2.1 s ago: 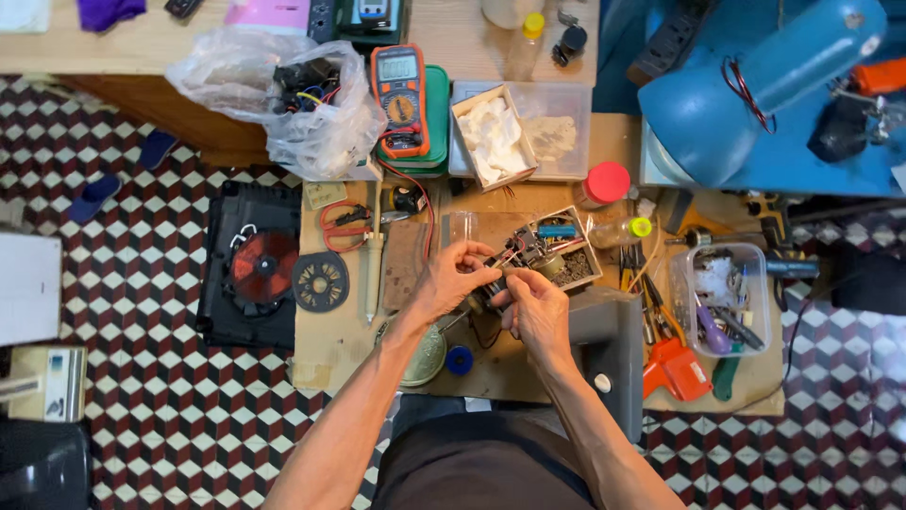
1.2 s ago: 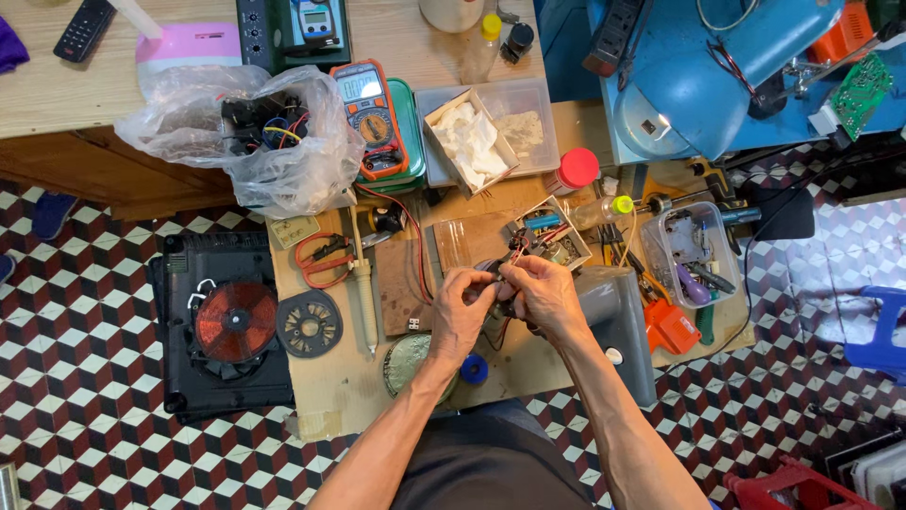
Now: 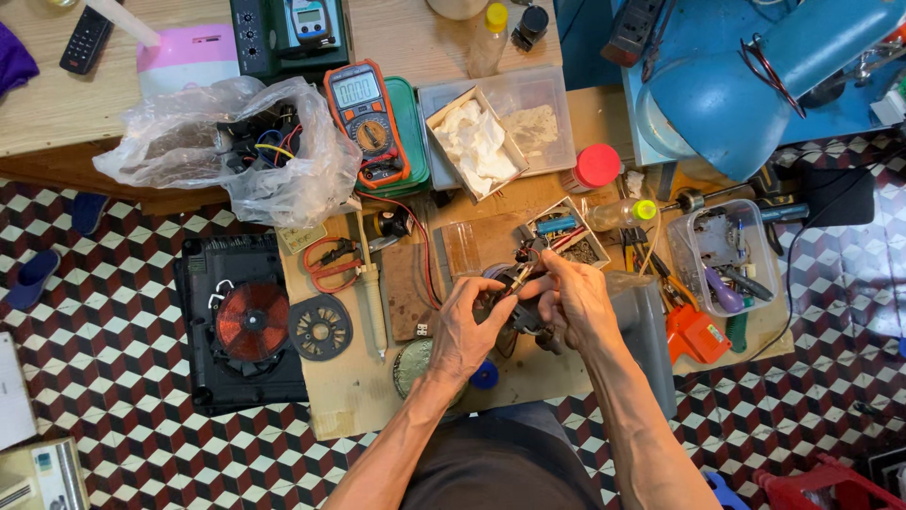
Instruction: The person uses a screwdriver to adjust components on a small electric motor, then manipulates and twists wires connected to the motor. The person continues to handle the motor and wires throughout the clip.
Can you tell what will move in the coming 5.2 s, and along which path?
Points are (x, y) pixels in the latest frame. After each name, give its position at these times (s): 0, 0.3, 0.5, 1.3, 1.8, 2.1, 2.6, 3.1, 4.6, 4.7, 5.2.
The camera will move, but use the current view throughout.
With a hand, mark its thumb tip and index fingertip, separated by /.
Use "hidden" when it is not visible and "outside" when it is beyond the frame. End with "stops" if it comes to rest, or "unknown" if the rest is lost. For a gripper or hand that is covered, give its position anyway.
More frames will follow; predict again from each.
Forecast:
left hand: (508, 303)/(496, 291) (515, 293)/(502, 285) (515, 289)/(505, 280) (502, 299)/(492, 271) (501, 299)/(490, 281) (502, 297)/(498, 288) (502, 297)/(501, 287) (503, 296)/(503, 288) (497, 297)/(494, 294) stops
right hand: (548, 252)/(537, 269) (538, 251)/(534, 271) (534, 253)/(534, 272) (509, 285)/(504, 281) (510, 278)/(507, 289) (512, 274)/(508, 283) (525, 258)/(519, 276) (520, 258)/(521, 270) (505, 276)/(496, 287) stops

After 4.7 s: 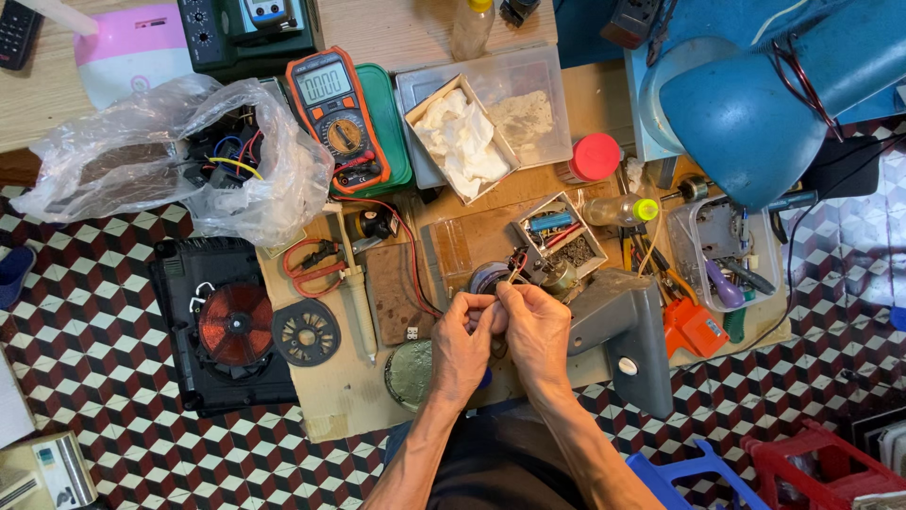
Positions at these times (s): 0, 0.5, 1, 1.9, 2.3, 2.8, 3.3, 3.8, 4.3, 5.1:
left hand: (495, 306)/(491, 302) (500, 307)/(493, 303) (490, 268)/(499, 274) (508, 265)/(511, 268) (497, 256)/(505, 263) (501, 255)/(502, 267) (502, 258)/(500, 258) (502, 261)/(504, 272) (501, 264)/(503, 278) (499, 275)/(497, 269)

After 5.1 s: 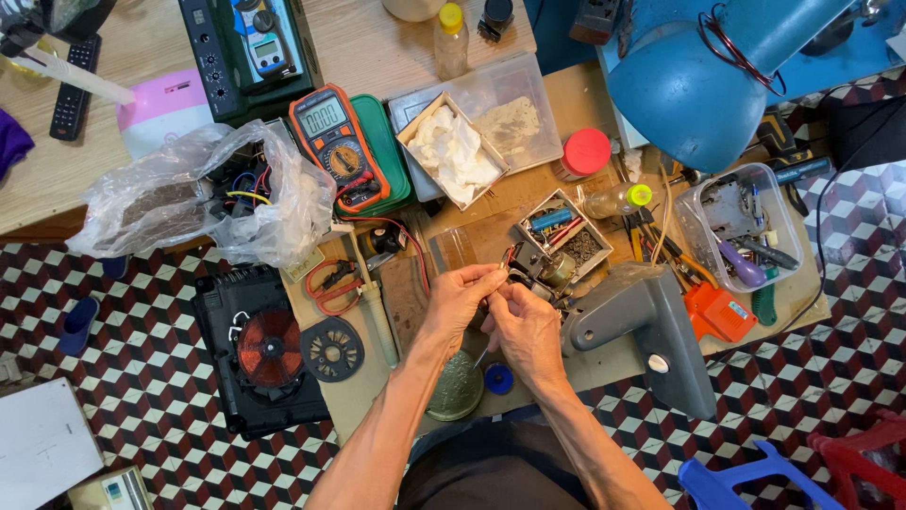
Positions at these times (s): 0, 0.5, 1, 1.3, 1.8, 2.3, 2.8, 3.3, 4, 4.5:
left hand: (500, 275)/(501, 271) (502, 272)/(505, 268) (491, 259)/(502, 264) (498, 254)/(498, 269) (498, 287)/(499, 288) (496, 292)/(504, 290) (495, 291)/(502, 288) (496, 289)/(495, 290) stops

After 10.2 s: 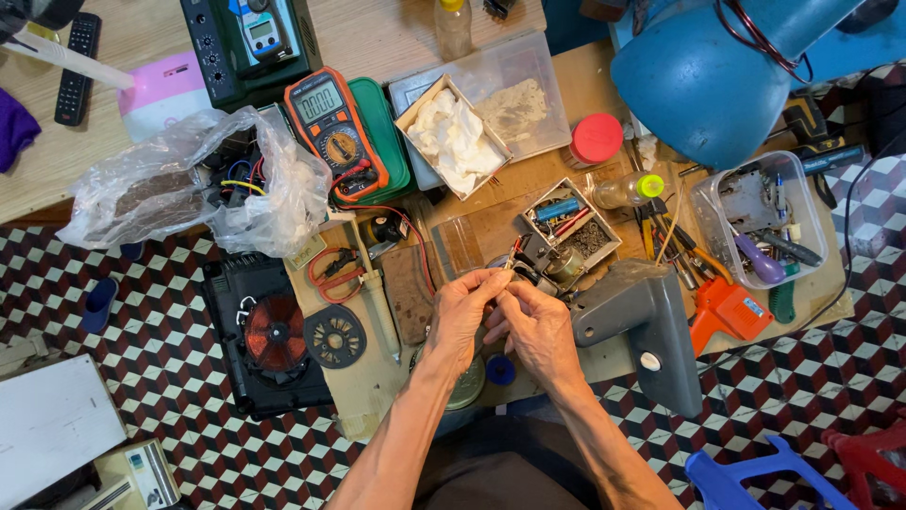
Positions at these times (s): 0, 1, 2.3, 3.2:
motor lead wires with sleeving: (510, 262) (512, 258) (556, 320) (556, 320)
thin yellow sleeving tube: (670, 227) (670, 227) (670, 227) (706, 285)
left hand: (500, 274)/(509, 279) (511, 260)/(505, 255) (584, 380)/(567, 358) (696, 377)/(693, 355)
right hand: (502, 292)/(490, 295) (656, 434)/(652, 411) (711, 281)/(693, 285) (745, 260)/(721, 252)

